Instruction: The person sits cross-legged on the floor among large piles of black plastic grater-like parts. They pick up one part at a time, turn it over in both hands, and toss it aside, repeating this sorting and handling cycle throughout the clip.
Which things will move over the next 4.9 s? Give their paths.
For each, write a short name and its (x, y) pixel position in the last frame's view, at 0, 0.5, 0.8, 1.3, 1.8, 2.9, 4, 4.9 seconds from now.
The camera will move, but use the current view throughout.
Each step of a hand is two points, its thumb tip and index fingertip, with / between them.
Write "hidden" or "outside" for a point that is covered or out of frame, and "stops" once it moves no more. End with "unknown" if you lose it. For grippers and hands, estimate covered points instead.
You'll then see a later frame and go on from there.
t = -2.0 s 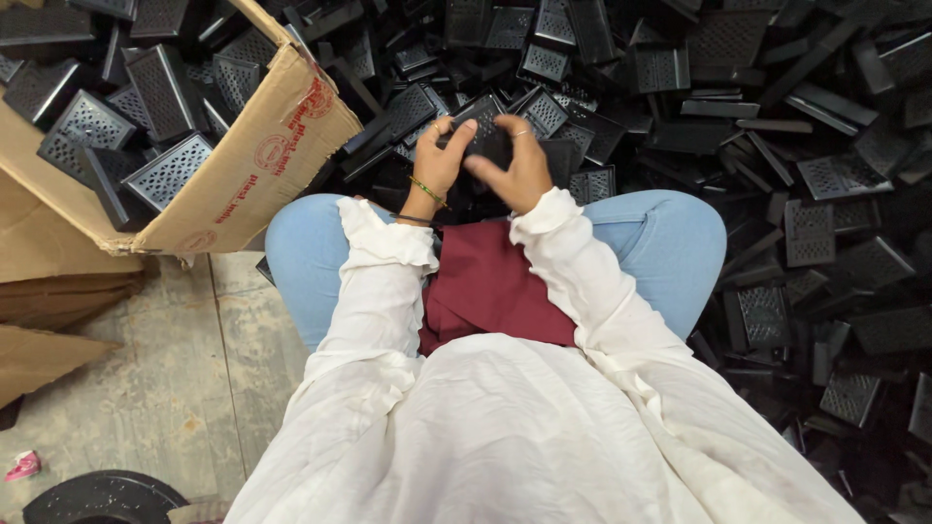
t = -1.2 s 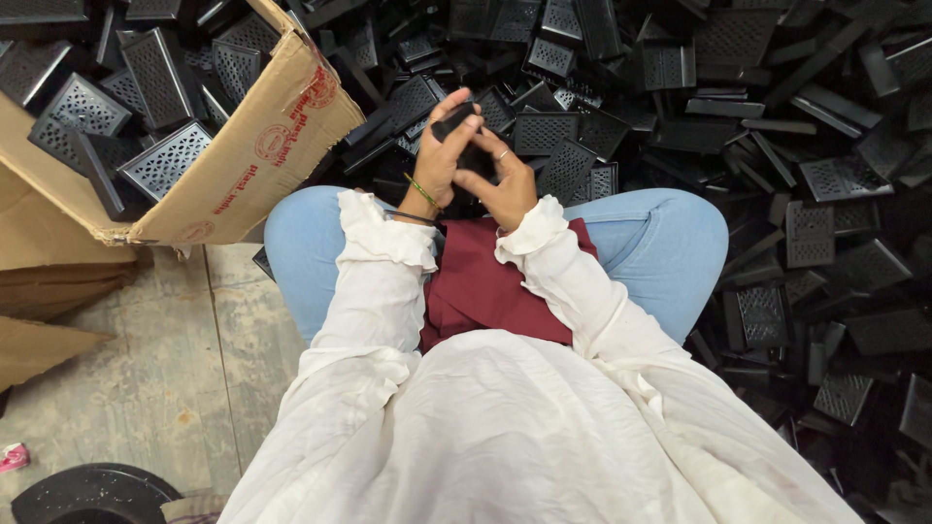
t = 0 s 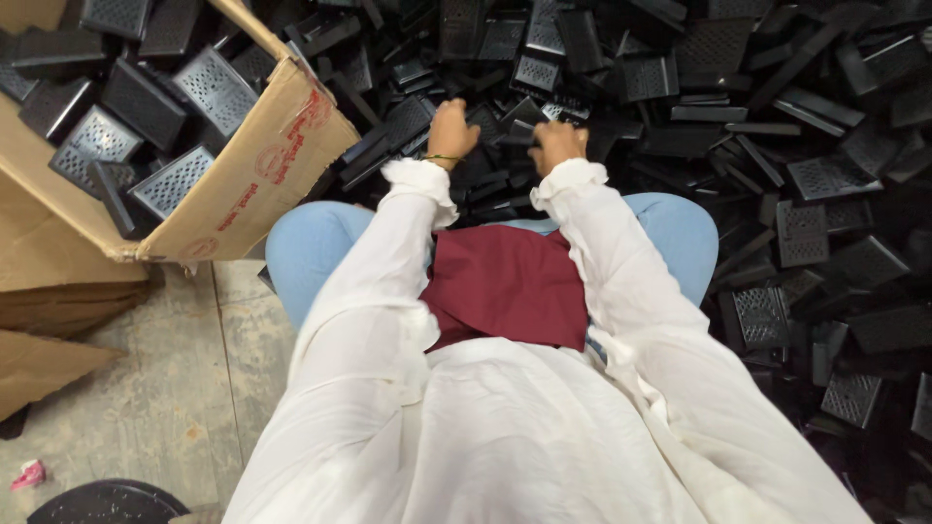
black perforated plastic part: (475, 122) (462, 134) (462, 170) (456, 168) (466, 177) (475, 139) (139, 98) (139, 98)
black perforated plastic part: (524, 138) (496, 127) (474, 161) (479, 163) hidden hidden hidden hidden
black perforated plastic part: hidden hidden hidden hidden hidden hidden (472, 165) (505, 155)
left hand: (484, 120)/(468, 99) (466, 146)/(450, 105) (443, 142)/(465, 127) (423, 136)/(460, 125) (432, 137)/(464, 128) (481, 180)/(477, 162) (386, 149)/(380, 119) (471, 149)/(444, 122)
right hand: (528, 153)/(532, 135) (511, 143)/(507, 120) (469, 169)/(480, 155) (472, 177)/(485, 151) (465, 191)/(475, 158) (502, 159)/(504, 147) (498, 165)/(514, 132) (504, 165)/(525, 125)

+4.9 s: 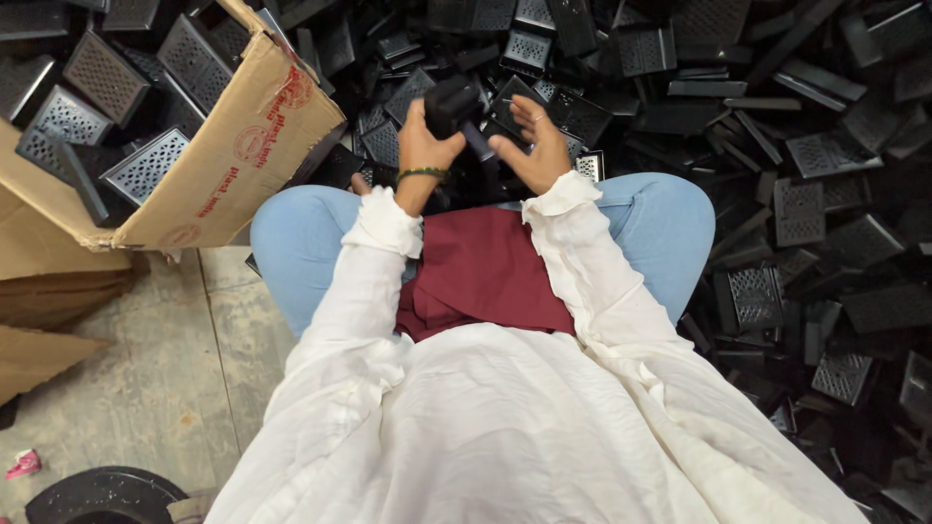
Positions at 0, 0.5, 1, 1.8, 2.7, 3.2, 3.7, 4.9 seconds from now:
black perforated plastic part: (450, 106) (455, 133) (436, 130) (429, 127) (466, 147) (463, 151) (449, 129) hidden
black perforated plastic part: (498, 134) (495, 136) (543, 121) hidden hidden hidden hidden hidden
left hand: (463, 128)/(435, 100) (456, 110)/(455, 114) (414, 92)/(407, 91) (375, 106)/(411, 88) (418, 111)/(458, 96) (416, 108)/(460, 98) (409, 94)/(440, 77) (448, 121)/(446, 115)
right hand: (497, 144)/(519, 102) (486, 146)/(512, 112) (560, 106)/(592, 75) (451, 164)/(465, 137) (454, 153)/(462, 120) (456, 159)/(465, 127) (476, 140)/(468, 128) (514, 128)/(539, 100)

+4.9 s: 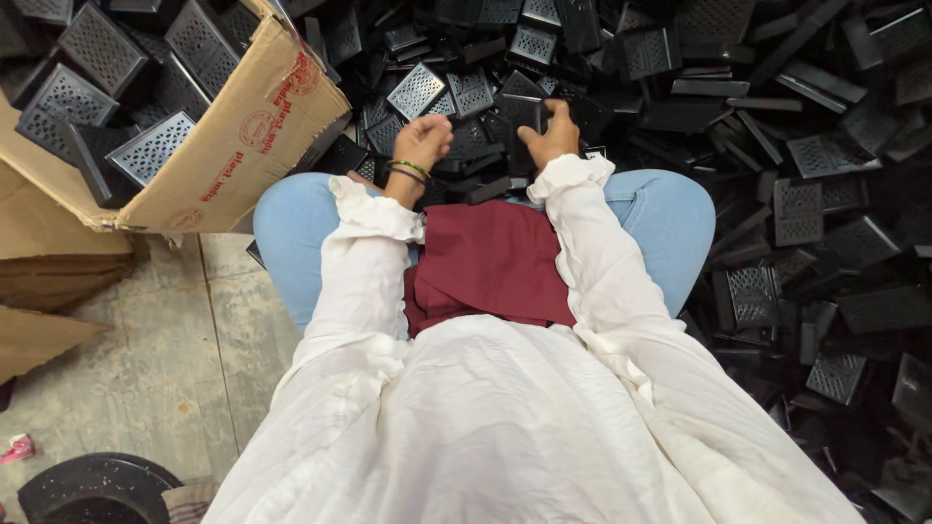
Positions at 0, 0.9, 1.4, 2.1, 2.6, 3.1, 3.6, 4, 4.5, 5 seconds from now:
black perforated plastic part: (521, 112) (437, 140) (436, 141) (436, 131) (448, 122) (442, 126) (451, 75) (16, 80) stops
black perforated plastic part: hidden (555, 117) (534, 97) (465, 120) hidden hidden hidden hidden hidden hidden
black perforated plastic part: hidden hidden hidden (523, 101) (523, 101) (523, 101) (523, 101) (520, 105) (409, 132) (398, 138)
left hand: (452, 116)/(450, 111) (425, 99)/(417, 91) (431, 97)/(428, 89) (401, 88)/(445, 82) (441, 100)/(455, 87) (422, 85)/(451, 85) (452, 125)/(445, 111) (405, 98)/(405, 84) (374, 83)/(370, 73) (395, 104)/(389, 106)
right hand: (517, 125)/(543, 98) (545, 180)/(547, 128) (536, 128)/(537, 109) (460, 148)/(478, 108) (451, 161)/(463, 124) (483, 143)/(475, 134) (508, 112)/(507, 102) (539, 87)/(542, 79) (458, 122)/(460, 115) (414, 63)/(378, 45)

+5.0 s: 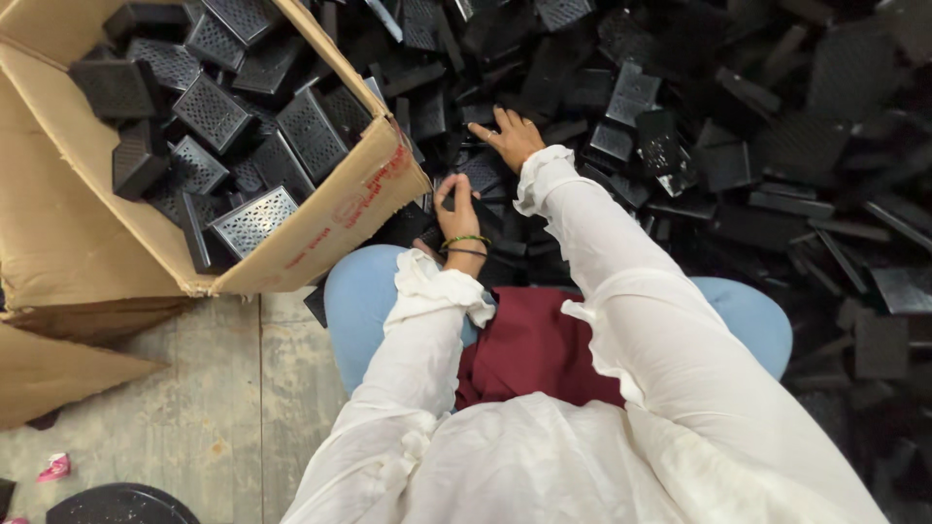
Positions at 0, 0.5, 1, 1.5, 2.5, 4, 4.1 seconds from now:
black perforated plastic part: (463, 207) (482, 210) (481, 219) (494, 214) (521, 212) hidden hidden
left hand: (460, 168)/(453, 167) (484, 194)/(479, 193) (478, 189)/(472, 188) (489, 160)/(486, 165) (465, 156)/(511, 147) (274, 167)/(283, 156) (267, 249)/(273, 238)
right hand: (483, 131)/(452, 113) (481, 134)/(450, 103) (493, 138)/(455, 118) (613, 188)/(581, 152) (511, 222)/(526, 193) (574, 206)/(572, 193) (585, 202)/(585, 191)

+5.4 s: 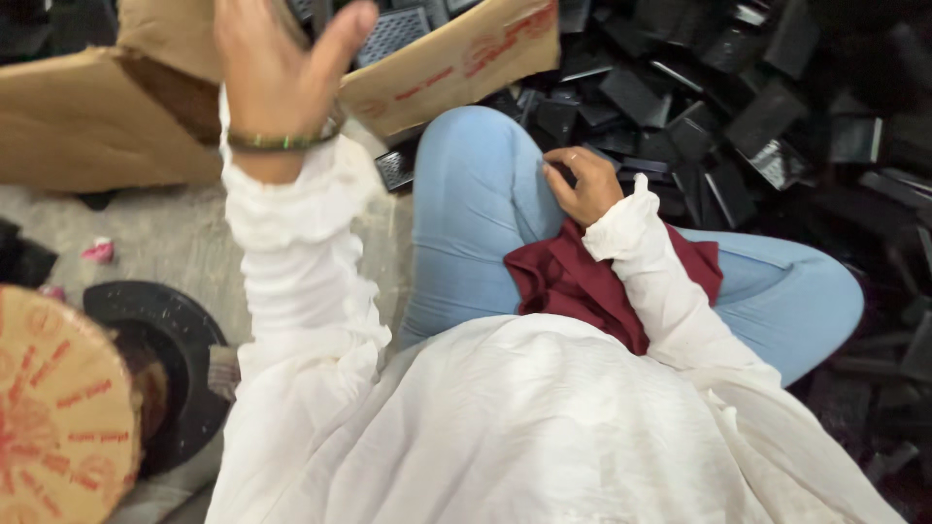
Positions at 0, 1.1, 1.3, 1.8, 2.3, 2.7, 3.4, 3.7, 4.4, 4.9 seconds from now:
black perforated plastic part: hidden hidden hidden (559, 125) (734, 188) (686, 176) (623, 120) (611, 132) hidden hidden
black perforated plastic part: hidden hidden hidden hidden (612, 53) (646, 64) (564, 117) (597, 136) stops
left hand: (353, 29)/outside (375, 43)/outside (540, 56)/outside (559, 96)/(548, 75) (600, 45)/(621, 16) (647, 79)/(639, 63) (547, 70)/(577, 69) (575, 93)/(618, 99) (582, 102)/(614, 101) (604, 109)/(615, 101)
right hand: (547, 168)/(548, 156) (545, 150)/(552, 128) (513, 139)/(501, 106) (570, 133)/(561, 108) (742, 208)/(745, 185) (700, 190)/(706, 174) (615, 153)/(632, 120) (596, 154)/(625, 132) (591, 167)/(613, 140) (627, 159)/(622, 146)

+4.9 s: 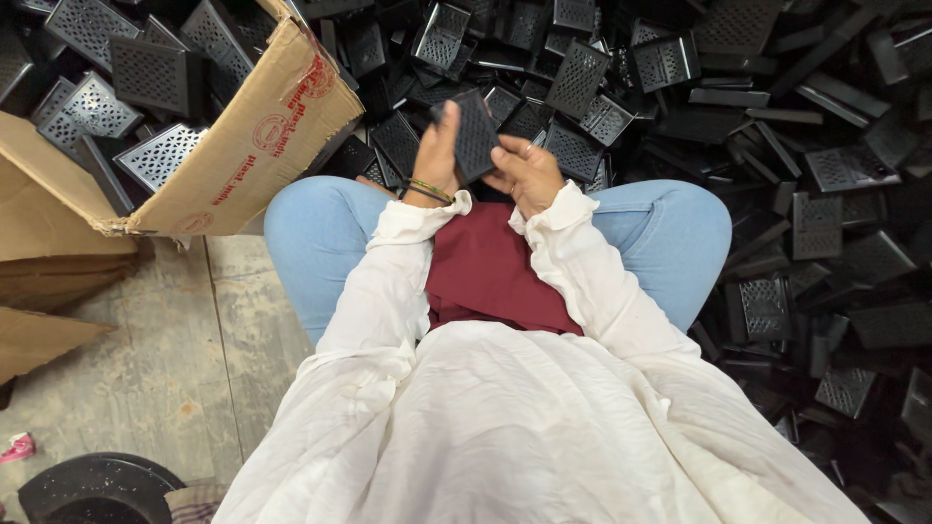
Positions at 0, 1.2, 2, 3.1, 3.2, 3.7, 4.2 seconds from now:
black perforated plastic part: hidden (469, 89) (463, 146) (365, 31) hidden hidden hidden
black perforated plastic part: hidden (559, 117) (477, 144) hidden hidden hidden hidden
black perforated plastic part: hidden hidden (598, 119) (598, 119) (598, 119) (573, 99) (590, 117)
left hand: (457, 114)/(468, 101) (461, 100)/(448, 93) (426, 115)/(456, 101) (367, 60)/(374, 92) (277, 42)/(311, 32) (496, 127)/(483, 112) (500, 124)/(486, 126)
right hand: (500, 149)/(494, 138) (546, 145)/(572, 111) (460, 162)/(471, 128) (523, 123)/(534, 111) (541, 103)/(558, 93) (556, 92)/(571, 91) (529, 172)/(536, 145)

